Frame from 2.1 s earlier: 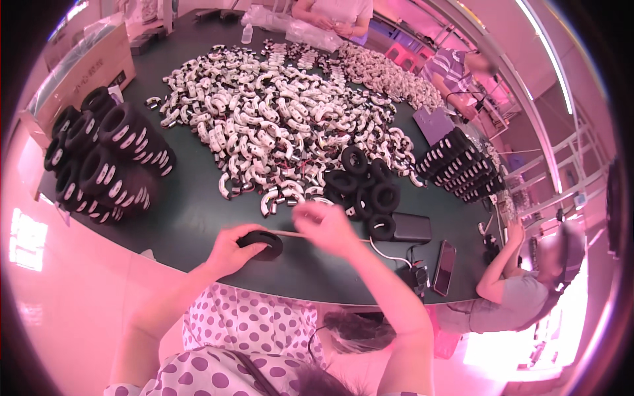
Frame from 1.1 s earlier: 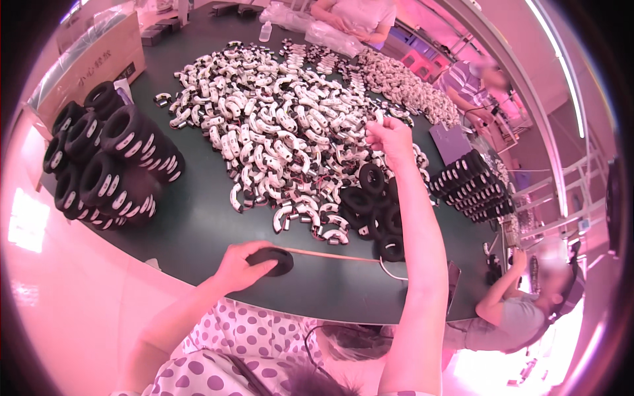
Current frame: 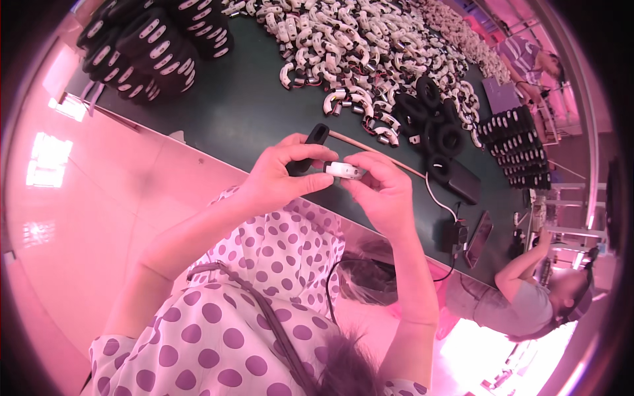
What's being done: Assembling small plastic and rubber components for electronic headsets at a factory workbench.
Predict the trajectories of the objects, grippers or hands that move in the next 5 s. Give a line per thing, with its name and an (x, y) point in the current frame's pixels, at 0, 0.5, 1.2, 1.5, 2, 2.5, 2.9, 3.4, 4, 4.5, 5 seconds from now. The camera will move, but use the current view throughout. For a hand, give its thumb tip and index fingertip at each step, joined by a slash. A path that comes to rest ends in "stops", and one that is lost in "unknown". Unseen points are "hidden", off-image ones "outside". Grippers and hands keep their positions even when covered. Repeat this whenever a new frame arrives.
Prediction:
black rubber ring: (310, 147) (316, 156) (310, 162) (322, 166) (317, 161) (318, 168) (326, 171) (335, 211) (320, 220) (302, 220) (298, 220)
white curved plastic module with wires: (343, 170) (344, 177) (335, 185) (334, 184) (355, 190) (365, 204) (366, 214) (344, 231) (327, 246) (315, 251) (312, 250)
left hand: (328, 184)/(331, 158) (327, 192)/(332, 172) (314, 197)/(318, 174) (319, 202)/(326, 182) (315, 196)/(319, 182) (323, 208)/(326, 189) (331, 217)/(332, 194) (335, 243)/(341, 225) (317, 262)/(325, 246) (302, 261)/(309, 249) (300, 262)/(305, 247)
right hand: (347, 183)/(348, 162) (346, 182)/(354, 159) (346, 194)/(355, 177) (345, 200)/(356, 184) (361, 205)/(373, 191) (368, 216)/(381, 202) (376, 220)/(383, 205) (349, 236)/(349, 212) (349, 217)/(333, 210) (332, 227)/(327, 214) (335, 228)/(327, 214)

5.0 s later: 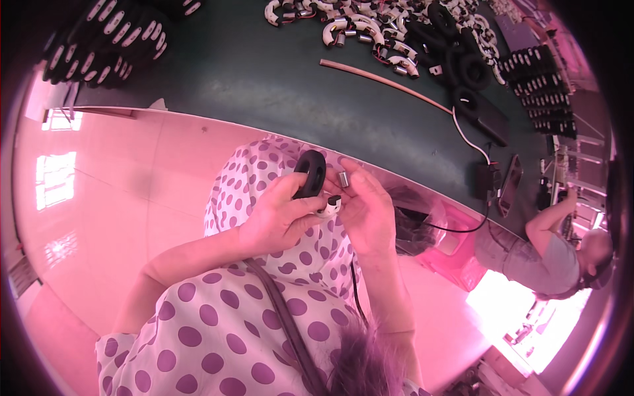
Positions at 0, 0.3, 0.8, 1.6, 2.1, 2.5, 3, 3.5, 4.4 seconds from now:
black rubber ring: (310, 173) (312, 169) (308, 177) (305, 174) (311, 196) (308, 206) (299, 196) (293, 202) (296, 212)
left hand: (319, 222)/(323, 204) (317, 222)/(319, 202) (312, 209)/(318, 158) (305, 209)/(298, 147) (312, 222)/(307, 172) (317, 224)/(317, 186) (306, 212)/(307, 174) (305, 215)/(304, 191) (306, 224)/(307, 202)
right hand: (356, 177)/(344, 161) (354, 176)/(345, 162) (368, 170)/(357, 159) (339, 183)/(335, 170) (333, 197)/(331, 182) (336, 198)/(328, 186) (341, 194)/(340, 180) (323, 211)/(325, 197) (316, 215)/(318, 207)

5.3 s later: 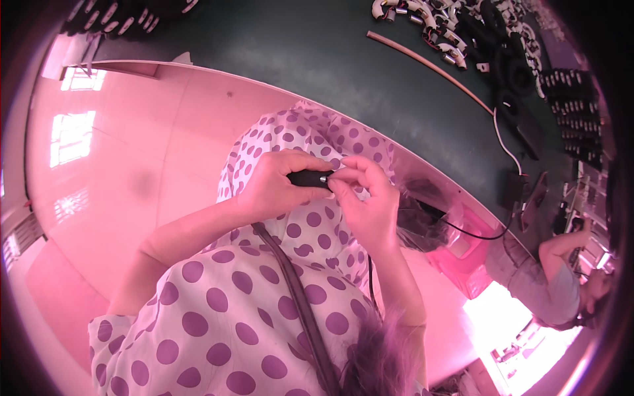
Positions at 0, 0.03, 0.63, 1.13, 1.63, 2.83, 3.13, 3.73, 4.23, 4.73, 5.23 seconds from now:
black rubber ring: (311, 179) (310, 178) (314, 168) (301, 159) (302, 166) (304, 192) (303, 202) (302, 213) (314, 232) (310, 239) (297, 223)
white curved plastic module with wires: hidden hidden (333, 183) (316, 180) (324, 185) (320, 210) (317, 219) (316, 231) (317, 234) (318, 237) (319, 240)
thin wooden stick: (436, 67) (436, 67) (436, 67) (430, 68) (400, 145) (398, 211) (386, 220) (381, 226) (399, 238) (396, 239) (378, 224)
left hand: (323, 196)/(325, 169) (323, 195)/(324, 168) (322, 188)/(323, 159) (300, 177)/(307, 145) (302, 188)/(302, 165) (306, 218)/(305, 188) (304, 230)/(303, 199) (308, 240)/(298, 216) (322, 253)/(306, 233) (318, 259)/(305, 242) (298, 236)/(305, 218)
right hand: (335, 183)/(340, 164) (335, 182)/(341, 160) (413, 145)/(418, 128) (425, 61)/(423, 53) (382, 147)/(378, 129) (357, 211)/(357, 195) (346, 215)/(353, 211) (344, 224)/(354, 223) (365, 242)/(372, 238) (358, 249)/(353, 238) (343, 223)/(352, 224)

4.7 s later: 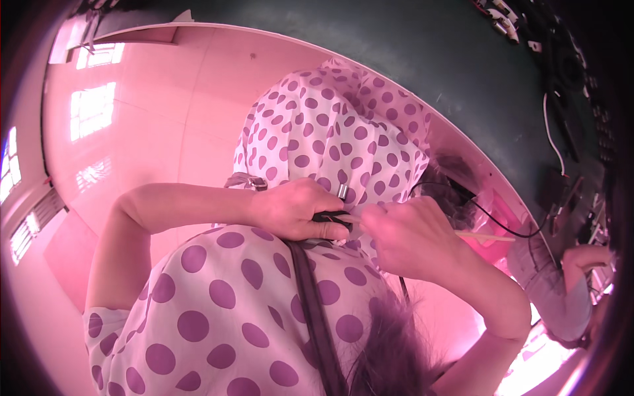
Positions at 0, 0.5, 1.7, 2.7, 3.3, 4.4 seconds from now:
black rubber ring: (331, 218) (317, 200) (318, 202) (310, 204) (317, 194) (324, 196)
white curved plastic module with wires: (340, 218) (341, 222) (339, 225) (327, 222) (330, 212) (336, 214)
thin wooden stick: (428, 229) (411, 210) (413, 219) (413, 219) (427, 211) (427, 211)
left hand: (338, 242)/(325, 220) (316, 217)/(326, 194) (312, 229)/(319, 200) (309, 215)/(319, 196) (321, 202)/(314, 195) (331, 218)/(321, 200)
right hand: (385, 235)/(380, 222) (371, 205)/(381, 205) (364, 217)/(379, 217) (367, 224)/(360, 217) (362, 208)/(368, 207) (367, 213)/(363, 206)

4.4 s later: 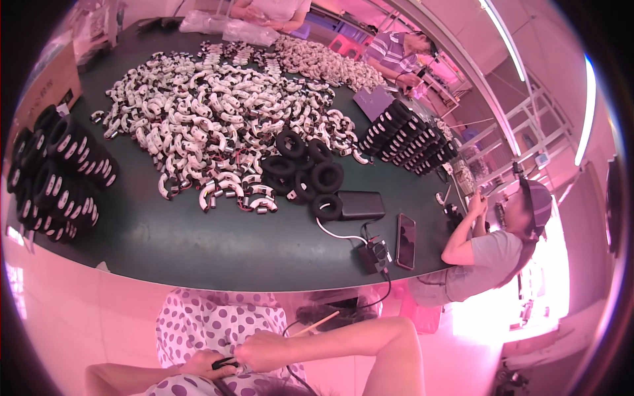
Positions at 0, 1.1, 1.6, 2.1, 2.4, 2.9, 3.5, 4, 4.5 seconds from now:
black rubber ring: (225, 363) (227, 369) (227, 370) (208, 345) (200, 328) (202, 332) (208, 336) (205, 336) (207, 345)
white curved plastic module with wires: (239, 370) hidden hidden hidden hidden (217, 339) (220, 344) (218, 346) (221, 353)
thin wooden stick: (285, 339) (285, 347) (282, 348) (276, 333) (256, 326) (258, 319) (275, 319) (256, 328) (262, 336)
left hand: (235, 373)/(226, 367) (240, 376)/(226, 373) (239, 377)/(226, 375) (215, 363)/(210, 350) (211, 353)/(205, 332) (211, 354)/(202, 340) (215, 357)/(204, 344) (212, 354)/(204, 342) (215, 363)/(207, 350)
right hand: (251, 359)/(247, 358) (246, 369)/(248, 365) (246, 369)/(247, 367) (238, 350)/(236, 349) (223, 333)/(237, 333) (230, 330)/(240, 327) (243, 333)/(247, 332) (231, 336)/(242, 341) (234, 344)/(242, 345)

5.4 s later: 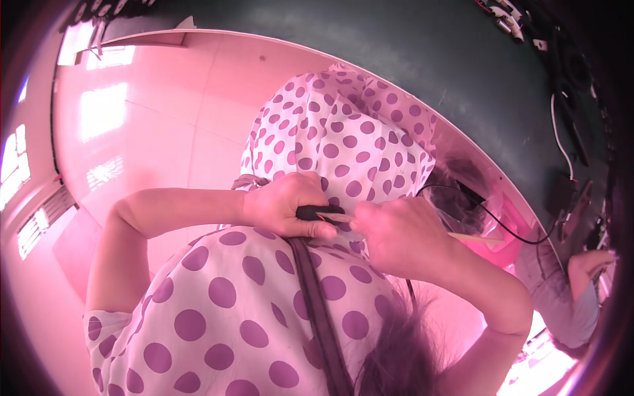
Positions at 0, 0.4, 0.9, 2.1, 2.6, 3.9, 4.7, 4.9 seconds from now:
black rubber ring: (318, 213) (320, 218) (323, 220) (331, 182) (329, 163) (320, 152) (317, 139) (317, 139)
white curved plastic module with wires: hidden hidden hidden (337, 204) (339, 187) (307, 171) (310, 157) (312, 157)
thin wooden stick: (411, 229) (412, 232) (417, 232) (427, 207) (409, 158) (375, 166) (415, 191) (418, 192)
left hand: (328, 240)/(305, 219) (329, 242)/(304, 223) (334, 248)/(308, 227) (331, 222)/(323, 200) (317, 194)/(330, 178) (301, 161)/(324, 141) (299, 155)/(311, 131) (302, 158)/(313, 132)
right hand: (373, 234)/(372, 228) (369, 236)/(371, 230) (358, 240)/(365, 231) (374, 200)/(388, 202) (375, 174)/(377, 134) (344, 155)/(349, 156) (374, 175)/(376, 165) (380, 183)/(379, 166)

